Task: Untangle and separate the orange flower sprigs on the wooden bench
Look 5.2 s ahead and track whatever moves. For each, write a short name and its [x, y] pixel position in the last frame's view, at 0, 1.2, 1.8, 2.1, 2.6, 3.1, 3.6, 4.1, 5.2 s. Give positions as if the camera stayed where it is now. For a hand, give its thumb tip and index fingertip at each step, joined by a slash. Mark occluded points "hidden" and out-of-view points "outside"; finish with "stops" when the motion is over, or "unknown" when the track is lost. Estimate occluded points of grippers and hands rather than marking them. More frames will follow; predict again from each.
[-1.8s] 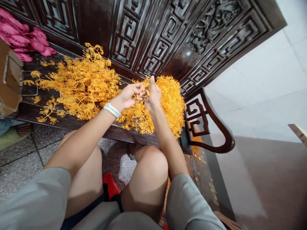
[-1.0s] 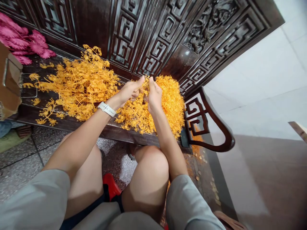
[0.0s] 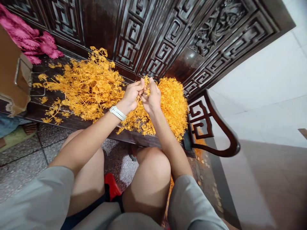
orange flower sprig: [145, 86] [138, 78] [146, 85] [145, 83] [144, 84] [139, 82] [144, 94] [128, 77] [132, 78]
small orange sprig piece: hidden hidden hidden hidden hidden [163, 94] [191, 100] [273, 120] hidden
left hand: [146, 77]/[143, 88] [141, 77]/[141, 80] [146, 93]/[143, 94] [147, 92]/[143, 92] [146, 86]/[145, 88] [142, 89]/[140, 88] [143, 98]/[142, 102] [132, 79]/[131, 81] [114, 56]/[128, 73]
right hand: [152, 72]/[144, 82] [142, 86]/[140, 89] [149, 83]/[146, 85] [146, 83]/[146, 88] [149, 83]/[147, 95] [172, 79]/[157, 88] [147, 96]/[148, 91] [245, 109]/[219, 79] [158, 69]/[157, 77]

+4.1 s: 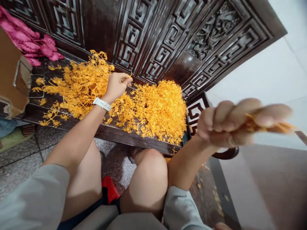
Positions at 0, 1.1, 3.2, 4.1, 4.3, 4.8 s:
orange flower sprig: [129, 79] [132, 81] [153, 96] [144, 90] [146, 93] [147, 86]
left hand: [132, 81]/[131, 83] [115, 58]/[128, 75] [155, 97]/[151, 100] [147, 90]/[139, 92] [144, 94]/[140, 94] [143, 85]/[143, 86]
right hand: [242, 114]/[216, 83] [158, 72]/[157, 80] [165, 84]/[159, 96] [163, 83]/[154, 88] [165, 84]/[156, 89] [158, 88]/[160, 85]

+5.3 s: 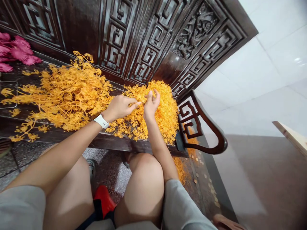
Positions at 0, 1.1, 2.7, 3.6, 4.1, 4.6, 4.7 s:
orange flower sprig: [143, 100] [127, 90] [121, 87] [140, 108] [141, 103] [138, 100] [138, 97]
left hand: [139, 103]/[136, 106] [128, 85]/[126, 89] [124, 81]/[116, 95] [144, 129]/[139, 130] [142, 104]/[139, 102] [136, 105]/[138, 101] [136, 97]/[134, 103]
right hand: [151, 89]/[153, 88] [178, 83]/[174, 91] [141, 100]/[150, 93] [139, 91]/[137, 93] [151, 87]/[141, 92] [139, 92]/[139, 93] [137, 95]/[138, 94]

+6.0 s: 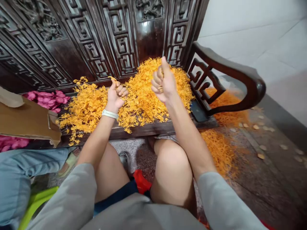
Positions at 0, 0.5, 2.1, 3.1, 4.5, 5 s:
orange flower sprig: [116, 84] [127, 75] [102, 83] hidden [133, 109] [134, 100]
left hand: [113, 77]/[117, 86] [114, 67]/[129, 72] [104, 80]/[101, 75] unknown
right hand: [164, 54]/[158, 77] [135, 75]/[140, 63] [138, 79]/[141, 81] [140, 98]/[145, 102] [130, 106]/[141, 112] [119, 105]/[135, 119]

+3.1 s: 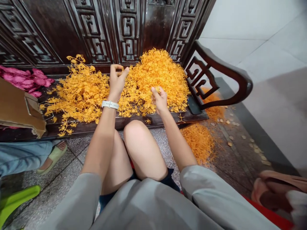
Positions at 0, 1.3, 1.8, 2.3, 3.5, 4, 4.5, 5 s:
orange flower sprig: hidden [144, 97] [145, 87] [127, 80] [120, 72] [132, 82] [136, 85] [134, 85]
right hand: [151, 86]/[153, 92] [143, 93]/[153, 100] [150, 86]/[159, 103] [163, 71]/[165, 71] unknown

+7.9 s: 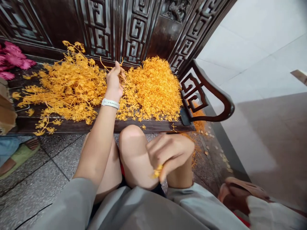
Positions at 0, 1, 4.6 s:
orange flower sprig: [115, 69] [130, 87] hidden
left hand: [120, 55]/[126, 71] [136, 70]/[136, 81] [99, 83]/[82, 77]
right hand: [162, 176]/[158, 172] [147, 110]/[144, 108] [131, 44]/[132, 46]

